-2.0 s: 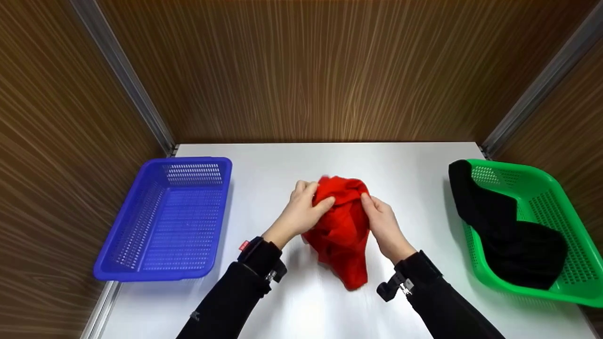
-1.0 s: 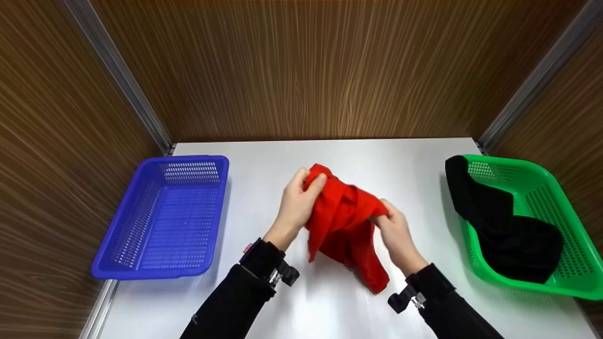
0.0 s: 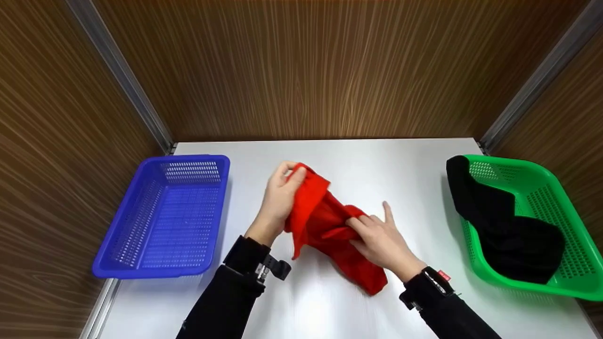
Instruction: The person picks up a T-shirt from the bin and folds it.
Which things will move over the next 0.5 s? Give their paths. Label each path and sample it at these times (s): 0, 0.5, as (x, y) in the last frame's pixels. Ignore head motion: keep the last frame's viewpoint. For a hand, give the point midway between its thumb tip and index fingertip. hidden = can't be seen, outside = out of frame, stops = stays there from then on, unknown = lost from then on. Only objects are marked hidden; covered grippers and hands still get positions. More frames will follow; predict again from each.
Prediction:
red T-shirt: (332, 228) (348, 181)
left hand: (310, 168) (291, 140)
right hand: (357, 232) (430, 163)

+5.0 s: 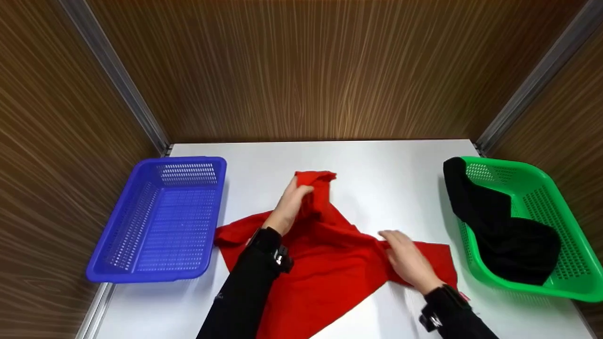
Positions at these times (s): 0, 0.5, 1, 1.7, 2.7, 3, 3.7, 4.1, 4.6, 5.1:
red T-shirt: (318, 262) (318, 266) (320, 269) (324, 266) (331, 249) (335, 246) (332, 252) (333, 257) stops
left hand: (315, 179) (280, 187) (316, 213) (328, 225) (312, 243) (301, 240) (276, 230) (274, 230) (273, 226) (267, 216)
right hand: (391, 241) (377, 267) (374, 260) (380, 244) (390, 238) (393, 241) (382, 225) (394, 231) (389, 225) (399, 225)

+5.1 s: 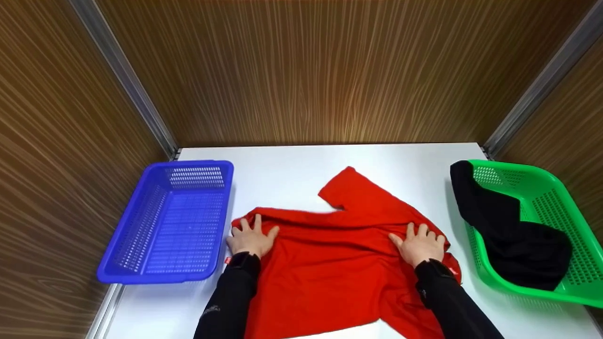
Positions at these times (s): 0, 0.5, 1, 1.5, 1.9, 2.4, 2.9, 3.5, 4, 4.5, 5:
red T-shirt: (341, 260) (340, 255) (340, 253) (343, 238) (341, 230) (342, 223) (344, 210) (345, 213) stops
left hand: (273, 220) (267, 212) (297, 237) (311, 250) (290, 228) (294, 241) (304, 233) (266, 235) (256, 236) (257, 228) (258, 225)
right hand: (406, 229) (399, 222) (371, 253) (381, 239) (374, 261) (397, 236) (406, 221) (421, 249) (444, 263) (460, 264) (461, 260)

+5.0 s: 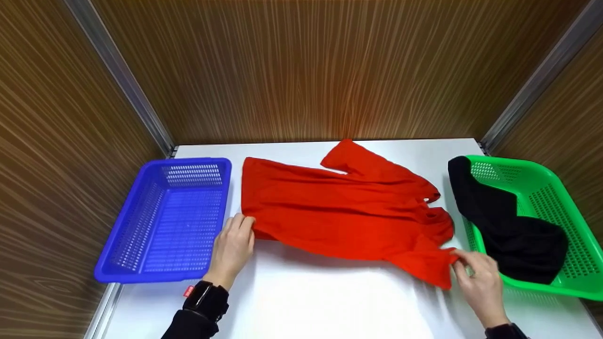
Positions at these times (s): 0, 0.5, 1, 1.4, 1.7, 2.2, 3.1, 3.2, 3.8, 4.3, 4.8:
red T-shirt: (346, 213) (347, 214) (351, 217) (351, 218) (352, 216) (350, 215) (348, 215) (348, 215) (348, 218) (348, 230) (348, 230)
left hand: (257, 222) (252, 218) (248, 213) (251, 211) (251, 211) (251, 210) (250, 208) (253, 205) (273, 243) (279, 248) (278, 244)
right hand: (459, 255) (475, 245) (456, 237) (446, 216) (440, 203) (433, 197) (422, 189) (423, 189) (412, 247) (396, 237) (396, 225)

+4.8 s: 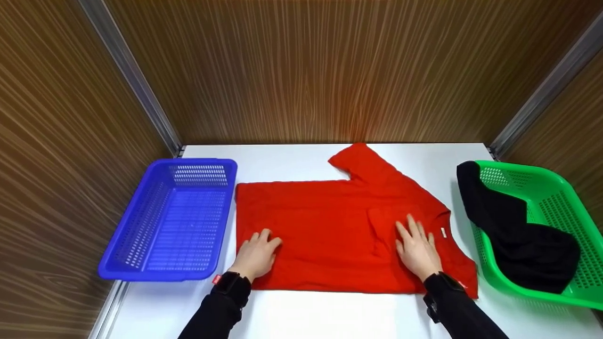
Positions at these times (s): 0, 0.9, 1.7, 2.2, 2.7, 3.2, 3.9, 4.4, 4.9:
red T-shirt: (353, 234) (350, 246) (351, 259) (352, 263) (349, 263) (349, 264) (349, 264) (350, 252) (350, 246)
left hand: (283, 246) (275, 229) (275, 231) (274, 236) (273, 235) (266, 229) (258, 229) (252, 197) (249, 186)
right hand: (402, 230) (413, 234) (410, 234) (406, 230) (411, 213) (414, 214) (418, 204) (433, 161) (438, 140)

